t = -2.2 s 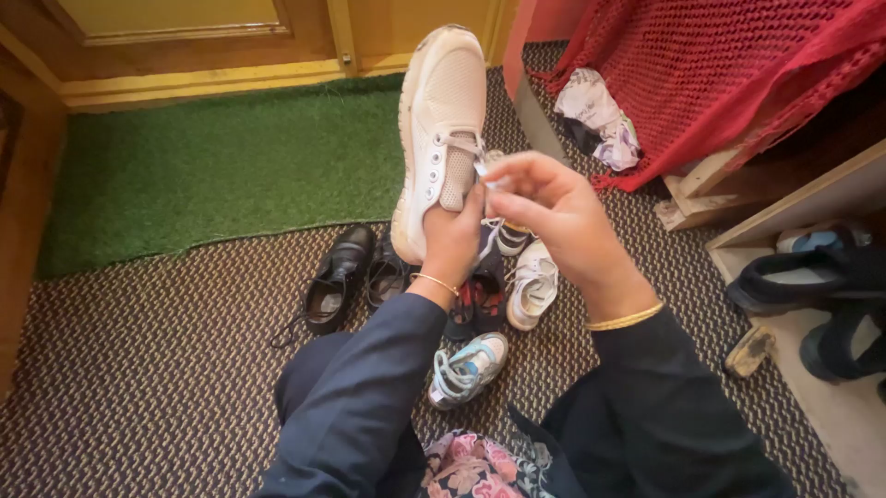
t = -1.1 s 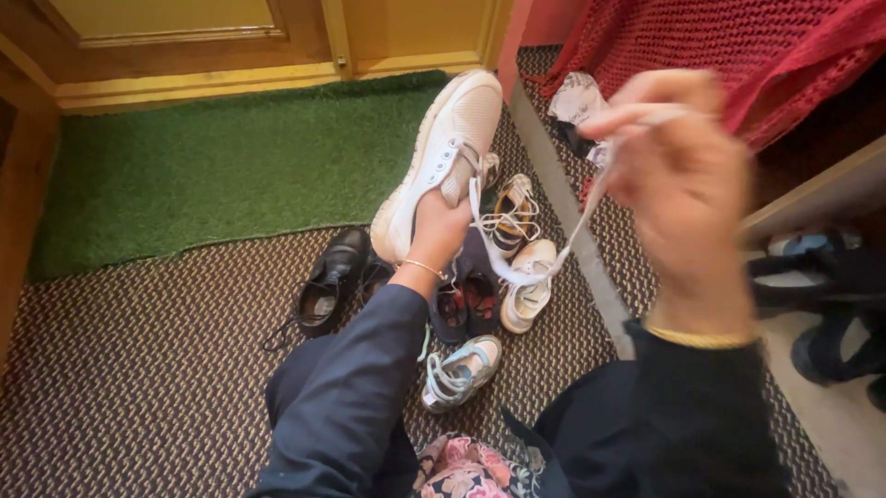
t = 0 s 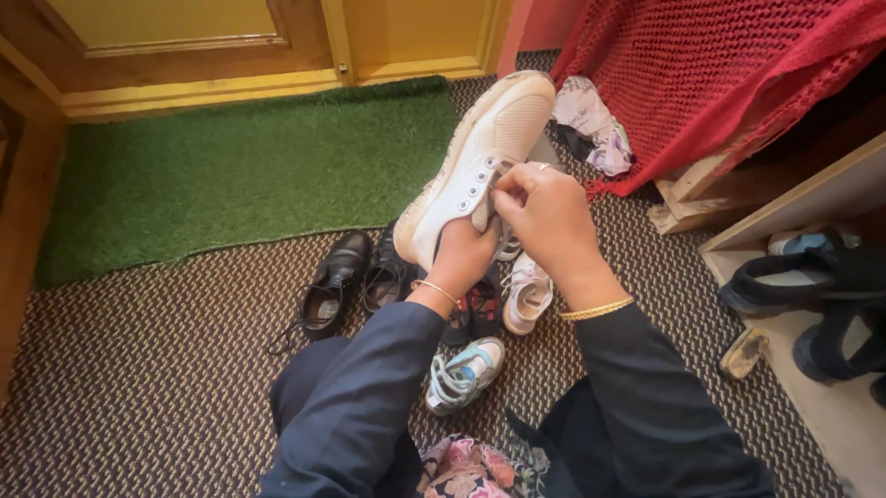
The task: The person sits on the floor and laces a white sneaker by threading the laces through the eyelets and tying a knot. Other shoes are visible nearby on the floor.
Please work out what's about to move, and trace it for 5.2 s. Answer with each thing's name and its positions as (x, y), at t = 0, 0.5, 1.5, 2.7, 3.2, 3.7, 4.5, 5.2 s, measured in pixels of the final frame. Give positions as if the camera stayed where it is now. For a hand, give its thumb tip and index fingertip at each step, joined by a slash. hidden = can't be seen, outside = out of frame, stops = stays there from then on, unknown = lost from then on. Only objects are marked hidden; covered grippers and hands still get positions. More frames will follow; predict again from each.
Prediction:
white sneaker: (478, 159) (484, 168) (479, 153) (460, 165) (459, 167) (454, 169) (391, 156) (432, 153)
white shoelace: (496, 174) (501, 176) (473, 171) (478, 171) (481, 171) (475, 177) (492, 160) (475, 236)
left hand: (498, 217)/(496, 201) (506, 227)/(500, 202) (467, 196)/(470, 177) (477, 208)/(481, 185) (487, 208)/(485, 182) (489, 219)/(492, 205) (414, 185)/(396, 159) (443, 188)/(430, 158)
right hand: (498, 196)/(502, 187) (499, 195)/(505, 192) (484, 194)/(482, 168) (477, 192)/(479, 182) (477, 192)/(480, 187) (472, 190)/(474, 166) (656, 122)/(660, 119) (592, 163)/(589, 156)

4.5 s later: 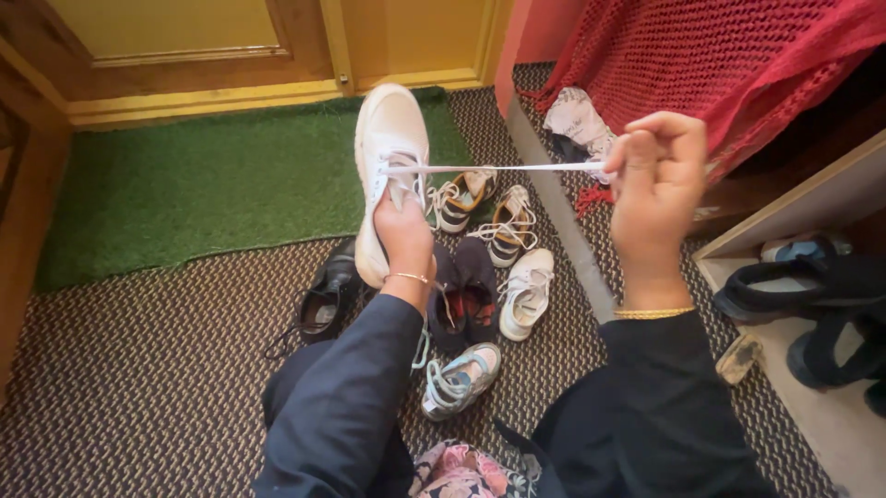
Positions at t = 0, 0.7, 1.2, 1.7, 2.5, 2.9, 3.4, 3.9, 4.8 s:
white sneaker: (390, 166) (429, 163) (470, 166) (469, 169) (458, 172) (465, 164) (451, 158) (464, 148) (474, 169)
white shoelace: (485, 169) (471, 242) (470, 192) (466, 191) (463, 187) (462, 188) (455, 191) (471, 187) (493, 190)
left hand: (412, 194)/(395, 169) (439, 197)/(427, 168) (479, 210)/(469, 182) (470, 205)/(462, 184) (472, 205)/(470, 184) (457, 201)/(452, 179) (454, 195)/(443, 170) (461, 200)/(452, 166) (484, 205)/(483, 188)
right hand: (638, 133)/(642, 130) (582, 172)/(579, 165) (492, 201)/(496, 193) (487, 197)/(494, 191) (480, 198)/(480, 201) (485, 196)/(482, 203) (482, 208)/(477, 218) (495, 198)/(503, 187) (513, 171)/(516, 163)

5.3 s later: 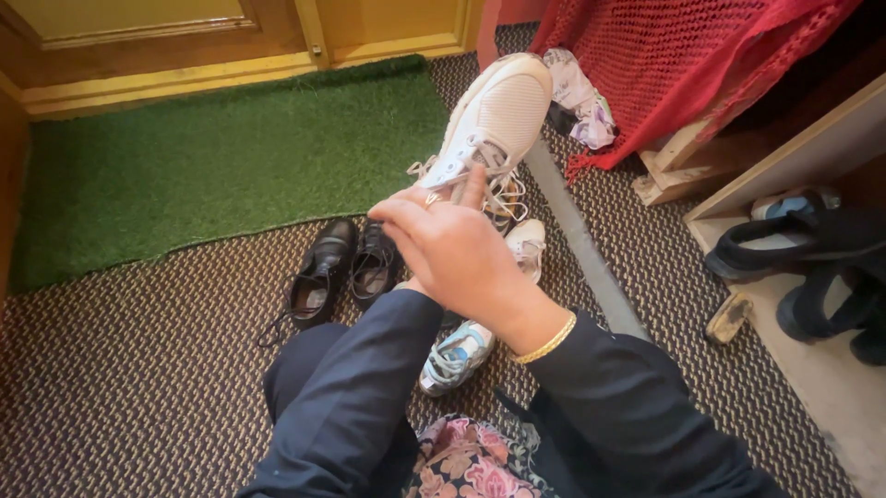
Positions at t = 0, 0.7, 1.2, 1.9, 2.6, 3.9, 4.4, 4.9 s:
white sneaker: (485, 131) (432, 141) (426, 132) (440, 136) (465, 132) (466, 135) (473, 133) (455, 125)
white shoelace: (464, 166) (426, 195) (520, 194) (507, 185) (474, 160) (461, 153) (470, 157) (469, 156)
left hand: (485, 183)/(466, 166) (424, 172)/(444, 173) (426, 164)/(418, 139) (415, 157)/(433, 144) (431, 163)/(448, 149) (441, 174)/(468, 161) (452, 177)/(475, 159) (426, 164)/(450, 144)
right hand: (389, 232)/(378, 213) (453, 219)/(439, 198) (639, 118)/(624, 105) (539, 129)/(532, 125) (493, 166)/(501, 156) (461, 183)/(477, 183) (475, 167)/(480, 159) (492, 171)/(500, 163)

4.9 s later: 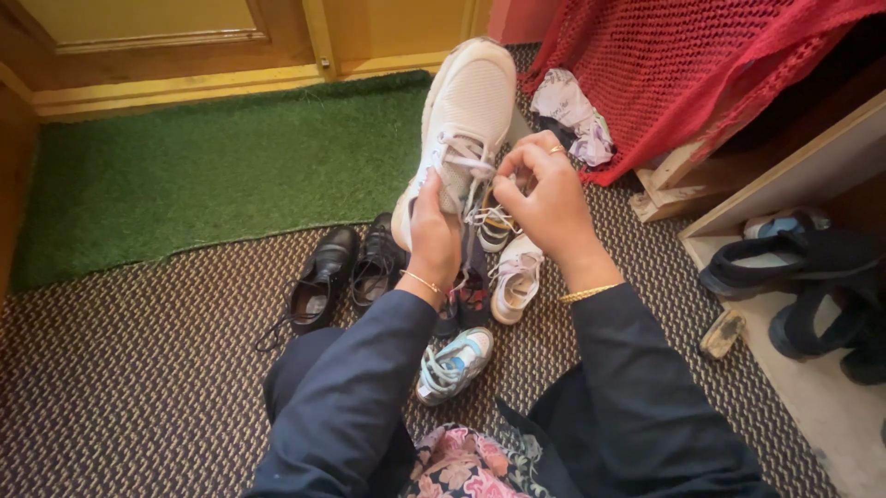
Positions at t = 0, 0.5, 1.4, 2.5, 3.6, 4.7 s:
white sneaker: (460, 136) (476, 141) (474, 143) (433, 131) (433, 150) (422, 172)
white shoelace: (473, 166) (479, 166) (477, 166) (450, 168) (468, 167) (597, 128)
left hand: (430, 173)/(454, 154) (460, 183)/(481, 169) (458, 185)/(479, 169) (399, 164)/(424, 143) (447, 171)/(434, 155) (428, 173)/(420, 165)
right hand: (496, 181)/(503, 173) (479, 174)/(490, 179) (481, 178)/(491, 173) (484, 188)/(492, 187) (496, 168)/(498, 161) outside

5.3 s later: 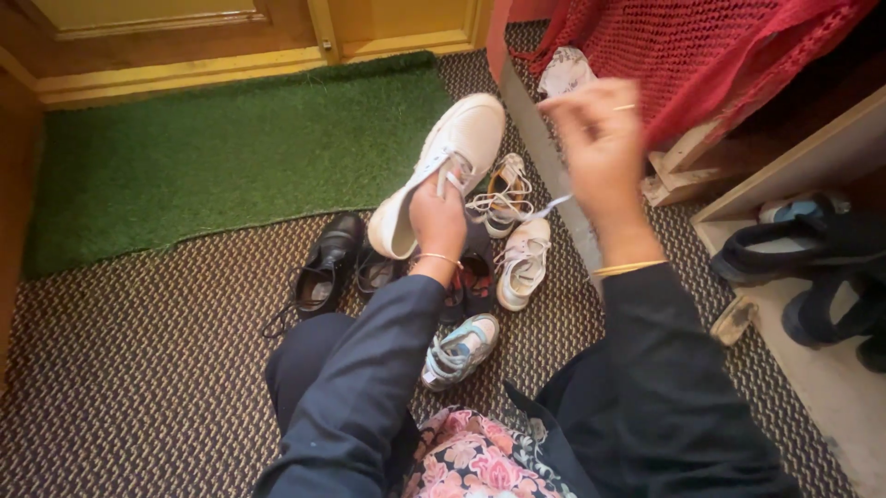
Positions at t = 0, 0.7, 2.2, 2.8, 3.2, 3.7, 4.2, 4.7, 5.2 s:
white sneaker: (443, 163) (459, 150) (441, 152) (446, 150) (448, 153) (462, 146) (444, 131) (415, 135) (431, 123)
white shoelace: (519, 210) (470, 171) (481, 166) (484, 144) (490, 148) (476, 144) (501, 122) (598, 133) (503, 211)
left hand: (454, 172)/(450, 166) (476, 182)/(477, 168) (483, 196)/(482, 171) (483, 205)/(482, 175) (485, 214)/(488, 194) (492, 200)/(485, 175) (442, 155)/(443, 141) (420, 160)/(411, 142) (433, 157)/(424, 137)
right hand: (555, 115)/(554, 113) (478, 172)/(482, 170) (478, 159)/(474, 157) (484, 158)/(490, 143) (472, 170)/(493, 143) (472, 163)/(473, 153) (644, 82)/(636, 94) outside (663, 126)/(671, 113)

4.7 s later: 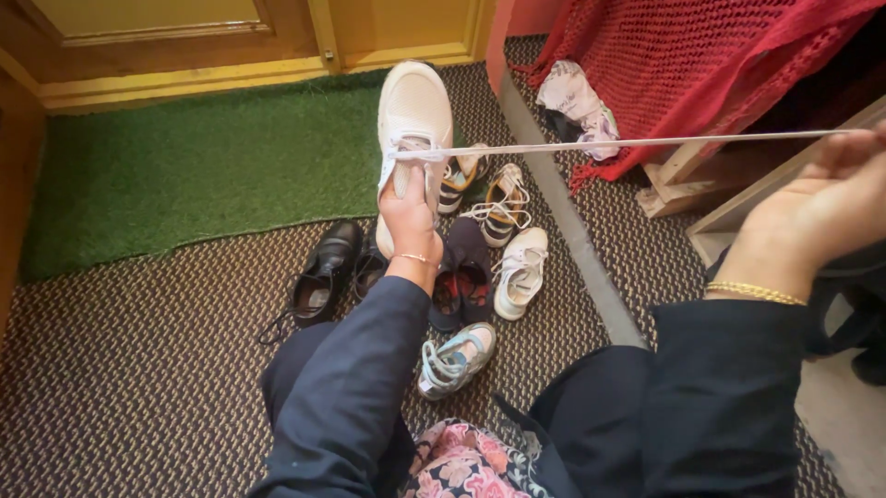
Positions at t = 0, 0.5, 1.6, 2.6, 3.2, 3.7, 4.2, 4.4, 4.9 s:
white sneaker: (413, 144) (429, 133) (468, 142) (452, 134) (450, 126) (455, 116) (464, 121) (456, 125) (471, 147)
white shoelace: (595, 144) (500, 221) (468, 162) (459, 150) (455, 156) (449, 157) (463, 162) (462, 161) (470, 161)
left hand: (418, 169)/(409, 151) (430, 166)/(421, 146) (475, 184)/(469, 162) (467, 173)/(459, 150) (458, 171)/(453, 147) (462, 173)/(462, 145) (476, 179)/(474, 154) (480, 179)/(476, 154) (488, 189)/(491, 173)
right hand: outside/(883, 145) (660, 139)/(669, 126) (490, 169)/(492, 161) (478, 161)/(483, 156) (490, 169)/(486, 179) (481, 179)/(486, 179) (482, 181)/(482, 175) (484, 178)/(482, 172) (480, 184)/(481, 169)

